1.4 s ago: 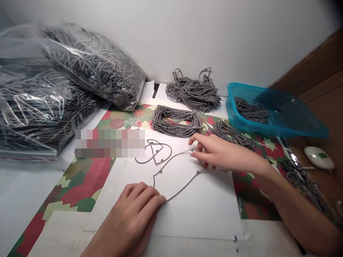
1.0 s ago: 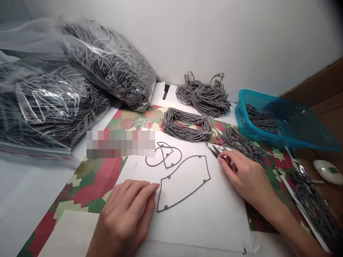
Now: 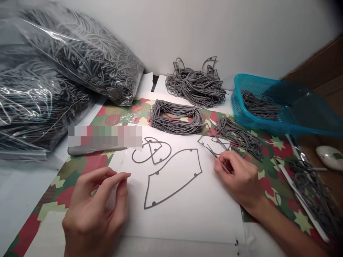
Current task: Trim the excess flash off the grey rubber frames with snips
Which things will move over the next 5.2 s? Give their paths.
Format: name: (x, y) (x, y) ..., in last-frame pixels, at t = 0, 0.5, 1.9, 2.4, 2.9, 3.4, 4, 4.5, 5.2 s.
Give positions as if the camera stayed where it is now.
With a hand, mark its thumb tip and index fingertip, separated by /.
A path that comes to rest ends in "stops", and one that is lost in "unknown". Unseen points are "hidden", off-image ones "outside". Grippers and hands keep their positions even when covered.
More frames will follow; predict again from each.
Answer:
dark metal thread snips: (220, 160) (227, 150) (204, 186) (222, 217) (214, 204) (202, 200) stops
left hand: (119, 183)/(127, 175) (119, 186)/(129, 178) (176, 192)/(184, 195) (183, 200)/(193, 198) (183, 202)/(190, 204) (182, 203)/(189, 205) (182, 204)/(191, 205) (181, 204)/(191, 203) (182, 202)/(194, 199)
right hand: (219, 159)/(221, 167) (229, 147)/(225, 147) (215, 186)/(200, 184) (210, 203)/(203, 207) (204, 219)/(202, 191) (201, 210)/(195, 194) (201, 205)/(195, 194) stops

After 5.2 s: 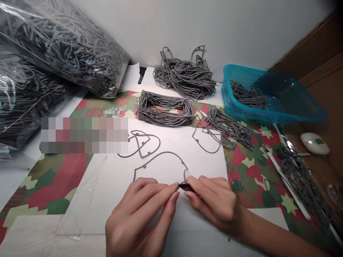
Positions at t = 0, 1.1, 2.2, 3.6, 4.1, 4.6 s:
dark metal thread snips: (189, 188) (188, 188) (187, 189) (189, 195) (192, 194) (193, 191)
left hand: (170, 194)/(181, 190) (167, 196)/(178, 193) (166, 194)/(175, 195) (172, 192)/(169, 206) (172, 193)/(159, 209) (163, 186)/(156, 207)
right hand: (190, 194)/(183, 185) (189, 195)/(183, 184) (188, 194)/(182, 186) (190, 203)/(184, 192) (192, 200)/(186, 190) (192, 196)/(186, 188)

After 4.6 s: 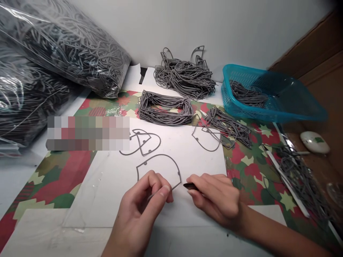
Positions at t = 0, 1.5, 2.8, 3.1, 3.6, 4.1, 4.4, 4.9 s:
dark metal thread snips: (192, 187) (203, 203) (210, 200) (208, 202) (206, 192) (195, 192) (191, 192) (190, 192)
left hand: (163, 181)/(157, 202) (182, 190)/(175, 201) (187, 194)/(190, 192) (186, 194)/(191, 202) (182, 189)/(181, 200) (180, 190)/(181, 203) (179, 190)/(183, 199) (176, 192)/(186, 193)
right hand: (192, 192)/(185, 184) (188, 216)/(189, 193) (190, 198)/(188, 196) (191, 198)/(189, 196) (196, 202)/(190, 184) (195, 202)/(187, 190) (192, 200)/(185, 193) (191, 198)/(186, 193)

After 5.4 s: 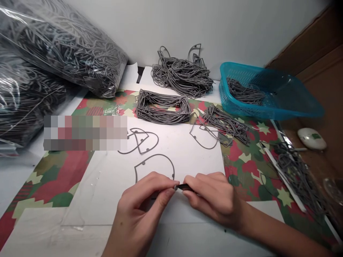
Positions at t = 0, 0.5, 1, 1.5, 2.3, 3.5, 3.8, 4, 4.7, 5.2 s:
grey rubber frame: (155, 171) (155, 171) (155, 172) (154, 172) (154, 172) (154, 182) (164, 148) (170, 163) (152, 162) (147, 159)
dark metal thread snips: (186, 188) (187, 187) (187, 187) (193, 183) (188, 187) (202, 167) (223, 103) hidden (195, 101) (191, 101)
left hand: (170, 189)/(182, 190) (172, 188)/(182, 187) (174, 188)/(183, 192) (172, 185)/(175, 196) (172, 186)/(176, 192) (178, 173)/(180, 184) (188, 115)/(181, 126) unknown
right hand: (188, 193)/(183, 188) (188, 193)/(184, 187) (188, 192)/(184, 186) (190, 185)/(185, 184) (186, 191)/(182, 184) (174, 179)/(183, 181) unknown

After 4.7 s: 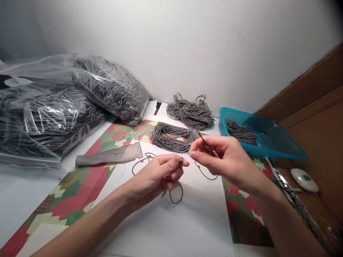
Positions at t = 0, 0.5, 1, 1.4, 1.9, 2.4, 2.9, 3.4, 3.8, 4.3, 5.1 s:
grey rubber frame: (174, 186) (172, 183) (168, 179) (168, 179) (167, 179) (165, 177) (164, 177) (167, 181) (168, 182) (178, 165) (184, 164)
dark metal thread snips: (208, 147) (204, 145) (194, 158) (189, 159) (189, 159) (189, 159) (194, 152) (210, 159) (207, 161) (203, 150) (201, 148)
left hand: (185, 156)/(185, 170) (183, 155)/(177, 171) (176, 153)/(179, 165) (178, 153)/(172, 172) (176, 153)/(181, 161) (177, 157)/(182, 157) (177, 152)/(179, 155) (183, 158)/(180, 171) (186, 159)/(178, 178) (181, 166)/(185, 165) (177, 162)/(188, 167)
right hand: (188, 153)/(193, 161) (194, 153)/(196, 151) (191, 167)/(192, 167) (188, 167)/(187, 167) (188, 167)/(189, 167) (189, 166)/(191, 168) (191, 160)/(191, 155) (183, 163)/(188, 168) (184, 166)/(186, 171) (182, 166)/(192, 169) (183, 166)/(195, 168)

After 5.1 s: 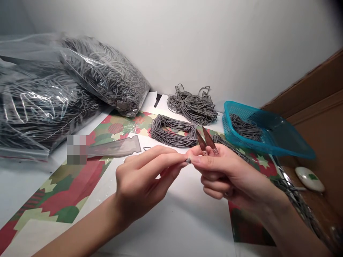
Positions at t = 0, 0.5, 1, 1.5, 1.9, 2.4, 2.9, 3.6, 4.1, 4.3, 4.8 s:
grey rubber frame: (186, 161) (180, 159) (153, 164) (154, 166) (153, 167) (157, 154) (159, 182) (159, 184) stops
dark metal thread snips: (207, 143) (206, 144) (195, 163) (190, 164) (189, 162) (189, 158) stops
left hand: (179, 158)/(191, 165) (173, 160)/(185, 162) (170, 156)/(177, 156) (169, 157)/(176, 155) (171, 154)/(175, 154) (173, 150)/(176, 153) stops
right hand: (186, 164)/(199, 166) (200, 154)/(206, 169) (192, 172)/(189, 179) (189, 172)/(184, 180) (187, 169)/(184, 179) (188, 168)/(186, 178) (187, 166)/(186, 175) (188, 167)/(185, 171) (189, 166)/(181, 165) (188, 166)/(181, 165) (188, 166)/(183, 168)

